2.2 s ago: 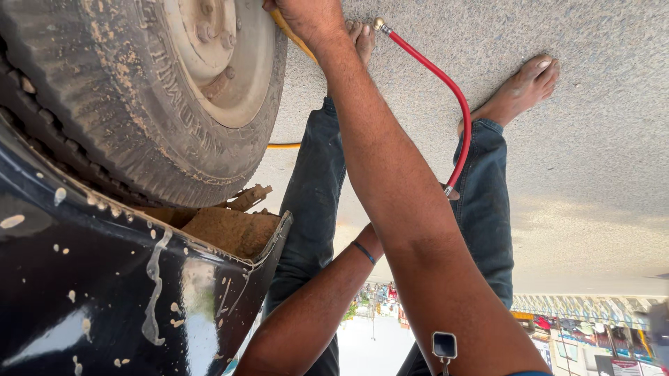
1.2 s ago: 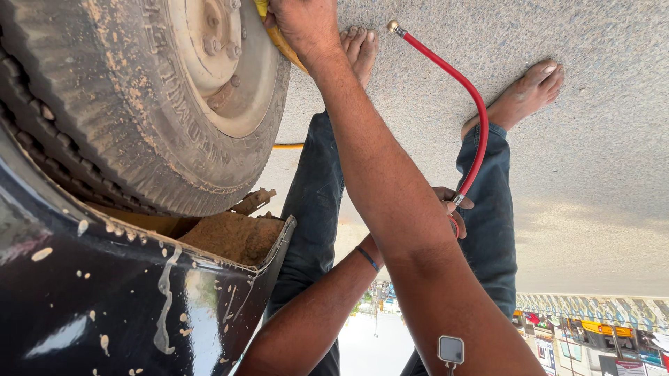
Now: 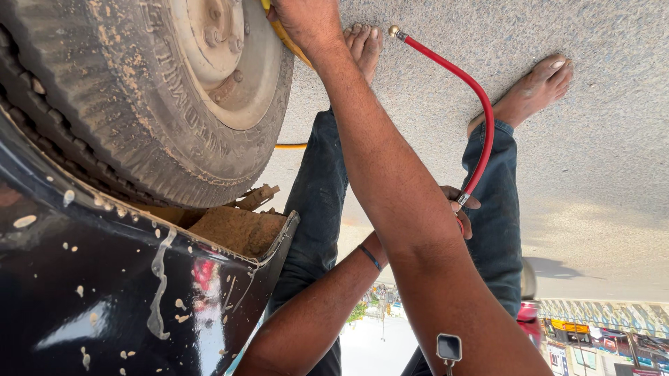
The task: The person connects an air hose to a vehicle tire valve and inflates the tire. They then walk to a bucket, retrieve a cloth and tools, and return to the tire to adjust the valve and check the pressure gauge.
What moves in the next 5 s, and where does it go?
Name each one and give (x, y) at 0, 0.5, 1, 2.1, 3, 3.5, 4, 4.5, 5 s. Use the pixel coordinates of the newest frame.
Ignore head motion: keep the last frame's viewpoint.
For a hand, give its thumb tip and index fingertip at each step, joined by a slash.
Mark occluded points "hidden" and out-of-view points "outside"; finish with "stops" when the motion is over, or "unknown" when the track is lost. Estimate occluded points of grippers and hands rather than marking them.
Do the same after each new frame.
yellow air hose: (290, 44) (290, 44) (290, 44) (293, 40) (428, 86) (395, 76) (364, 67) (313, 21) (330, 41)
pressure gauge with red hose: (487, 107) (485, 110) (481, 108) (475, 103) (477, 121) (491, 73) (505, 74) (496, 77) (484, 80)
left hand: (455, 206)/(474, 206) (453, 205)/(476, 206) (450, 204)/(473, 203) (444, 201)/(464, 200) (460, 199)/(457, 199) (452, 189)/(456, 184) (458, 192)/(465, 186) (456, 198)/(464, 191) (447, 202)/(456, 195)

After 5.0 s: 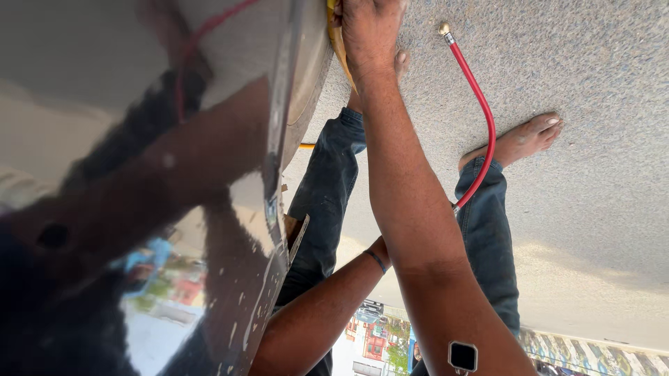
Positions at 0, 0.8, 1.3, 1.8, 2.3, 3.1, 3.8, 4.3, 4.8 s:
yellow air hose: (339, 50) (334, 48) (409, 17) stops
pressure gauge with red hose: (490, 120) (505, 124) (509, 128) (509, 126) (606, 150) (476, 85) (476, 85) (476, 85) hidden
left hand: (443, 228)/(449, 222) (448, 221)/(453, 212) (455, 220)/(459, 208) (458, 217)/(460, 202) (412, 157)/(414, 146) (353, 313)/(344, 293) (257, 359)/(254, 340) (214, 342)/(220, 331) (104, 333)/(116, 322)
right hand: outside/(343, 2) outside outside unknown

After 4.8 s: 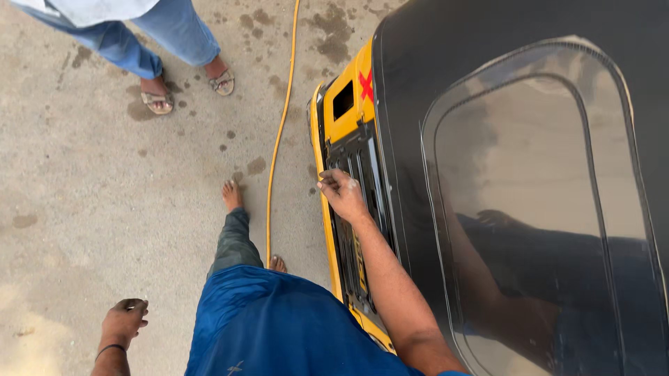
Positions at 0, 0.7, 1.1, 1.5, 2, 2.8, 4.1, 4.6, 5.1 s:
left hand: (152, 297)/(149, 299) (240, 6)/(238, 2) outside outside outside outside outside outside outside
right hand: (320, 187)/(323, 179) (316, 51)/(316, 54) outside outside outside outside outside outside outside

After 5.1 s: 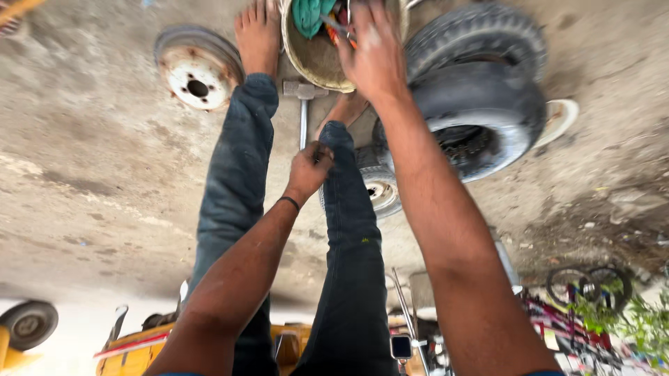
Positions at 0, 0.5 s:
left hand: (332, 155)/(331, 153) (329, 118)/(329, 111)
right hand: (346, 40)/(356, 15) (332, 42)/(340, 13)

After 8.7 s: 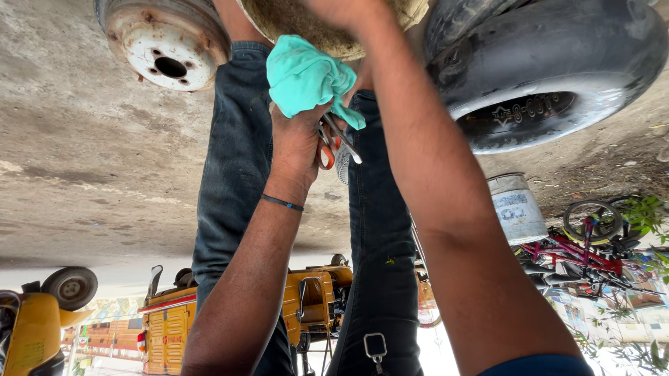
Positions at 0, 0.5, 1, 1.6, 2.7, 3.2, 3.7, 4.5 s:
green cloth with scissors and tools: (310, 89) (305, 89) (300, 90) (300, 90) (297, 88) stops
left hand: (329, 93)/(322, 88) (328, 95)/(317, 86) (322, 96)/(312, 88) (323, 98)/(316, 91) (321, 98)/(309, 87) (315, 96)/(309, 85) stops

